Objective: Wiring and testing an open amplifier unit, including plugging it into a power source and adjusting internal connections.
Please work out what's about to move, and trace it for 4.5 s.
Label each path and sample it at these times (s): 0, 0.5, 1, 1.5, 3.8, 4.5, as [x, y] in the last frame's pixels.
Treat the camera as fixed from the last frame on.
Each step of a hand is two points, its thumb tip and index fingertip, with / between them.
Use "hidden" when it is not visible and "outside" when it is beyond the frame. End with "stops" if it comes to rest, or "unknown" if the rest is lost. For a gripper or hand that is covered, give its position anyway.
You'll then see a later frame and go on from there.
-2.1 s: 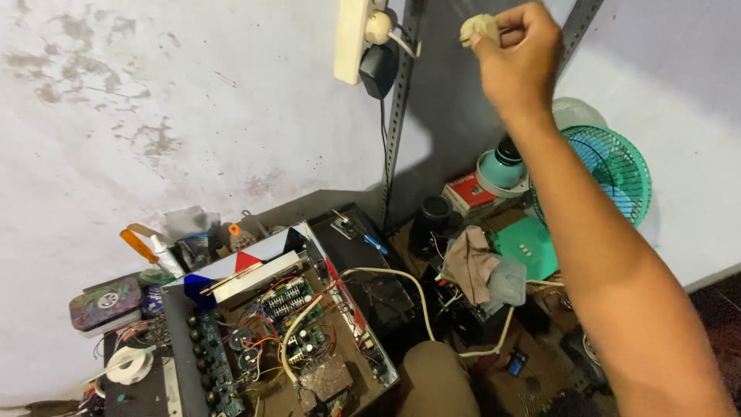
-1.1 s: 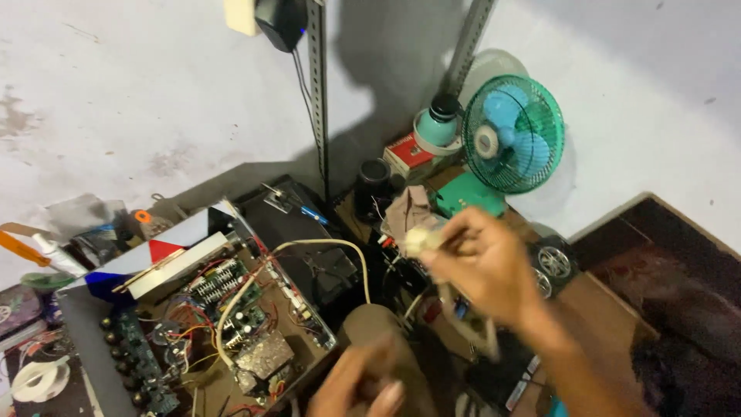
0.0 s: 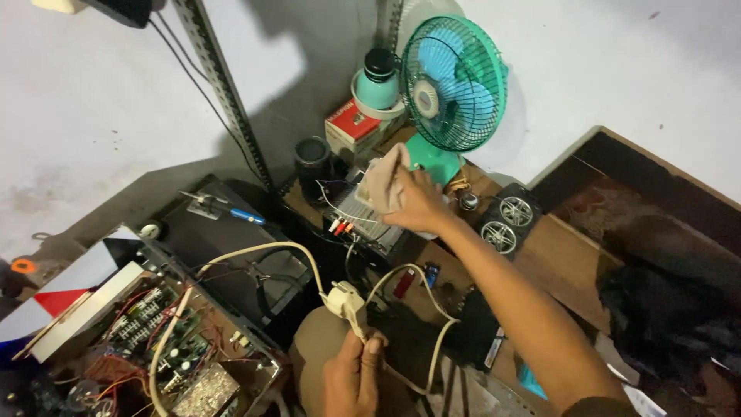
cream power plug with cord: [344, 301] [348, 304] [347, 286] [399, 225] hidden [338, 288]
beige cloth with clear plastic container: [386, 183] [496, 246] [464, 194] [425, 203] hidden hidden
black power adapter: [120, 9] [120, 9] [120, 9] [120, 9] outside outside
left hand: [373, 337]/[386, 345] [378, 338]/[389, 350] [380, 324]/[393, 338] [417, 263]/[423, 277] unknown
right hand: [379, 223]/[392, 167] [473, 263]/[501, 234] [442, 205]/[473, 186] [402, 208]/[425, 190] outside [107, 13]/outside

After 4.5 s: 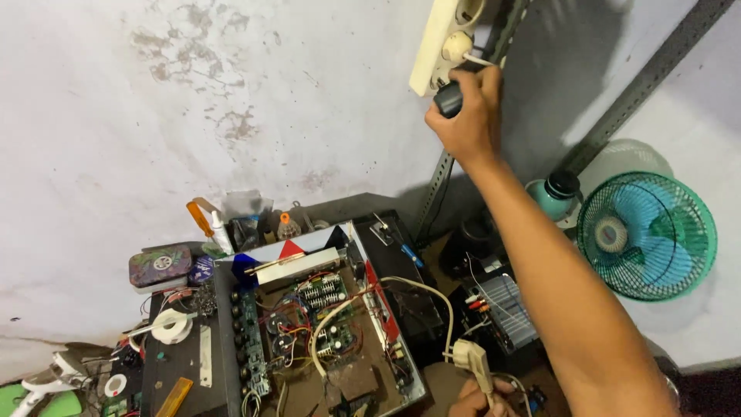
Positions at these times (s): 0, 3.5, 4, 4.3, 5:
cream power plug with cord: [469, 356] [453, 81] [451, 75] [451, 73] [435, 87]
right hand: [440, 104]/[451, 74] [451, 106]/[461, 98] [447, 97]/[456, 91] [453, 91]/[461, 90] [416, 223]/[418, 218]

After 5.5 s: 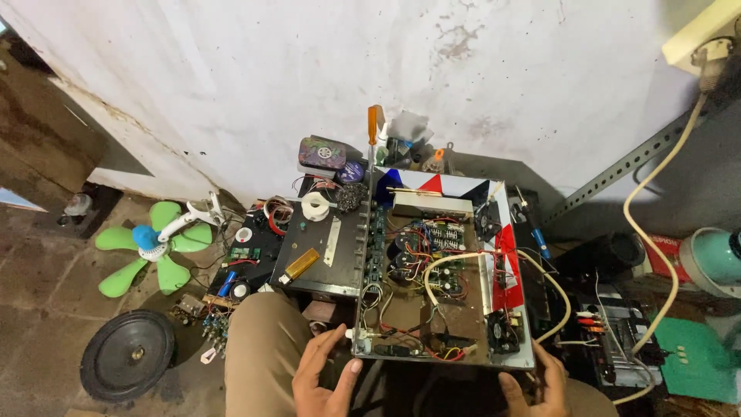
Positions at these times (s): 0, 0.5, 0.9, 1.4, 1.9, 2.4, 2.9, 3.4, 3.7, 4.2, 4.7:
left hand: [358, 356]/[345, 326] [358, 358]/[347, 323] [356, 358]/[344, 328] [355, 358]/[343, 328] [355, 357]/[341, 330] [356, 355]/[346, 329] [349, 355]/[332, 320] [332, 356]/[325, 326] [330, 356]/[330, 324] [349, 356]/[341, 324] [359, 353]/[345, 325]
right hand: [500, 364]/[531, 343] [481, 369]/[529, 344] [482, 364]/[525, 343] [483, 367]/[526, 343] [482, 371]/[525, 346] [483, 369]/[529, 350] [491, 367]/[537, 351] [510, 374]/[550, 353] [509, 368]/[550, 351] [489, 365]/[529, 354] [483, 367]/[521, 348]

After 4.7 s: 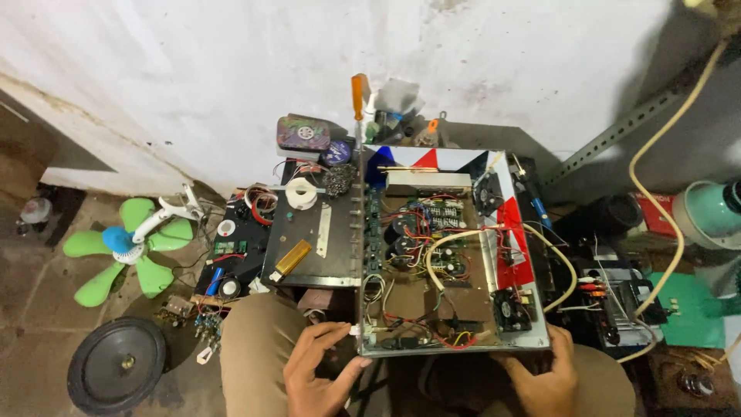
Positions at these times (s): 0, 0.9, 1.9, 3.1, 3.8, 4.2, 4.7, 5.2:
left hand: [367, 353]/[349, 324] [370, 350]/[355, 314] [373, 349]/[353, 311] [353, 268]/[353, 282] [351, 278]/[356, 272] [350, 273]/[355, 276] [352, 278]/[355, 273] [353, 274]/[356, 282]

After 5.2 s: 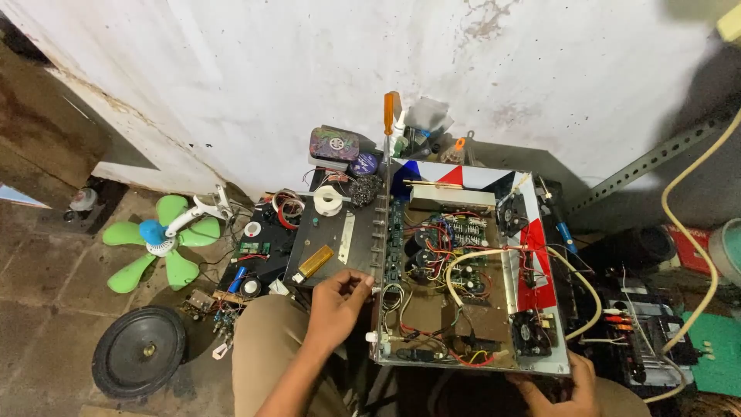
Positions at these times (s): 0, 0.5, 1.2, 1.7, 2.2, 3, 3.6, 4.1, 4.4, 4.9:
left hand: [371, 280]/[373, 288] [372, 264]/[377, 269] [371, 264]/[376, 270] [371, 262]/[375, 273] [371, 253]/[373, 274] [372, 247]/[374, 260] [373, 247]/[377, 254] [373, 241]/[375, 249] [376, 233]/[379, 245] [375, 232]/[378, 244]

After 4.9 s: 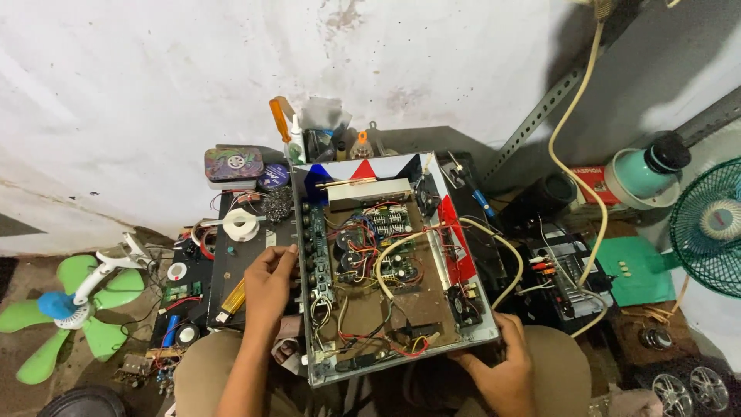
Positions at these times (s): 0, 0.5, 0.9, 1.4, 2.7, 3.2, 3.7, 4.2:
thin amplifier wire: [462, 221] [462, 221] [480, 227] [479, 225] [460, 224] [478, 224] [479, 223] [461, 225]
right hand: [451, 349]/[484, 314] [521, 303]/[521, 291] [501, 235]/[501, 229] [500, 233]/[501, 229] [472, 227]/[469, 213] [502, 232]/[502, 237] [503, 234]/[503, 232] [475, 230]/[472, 222]

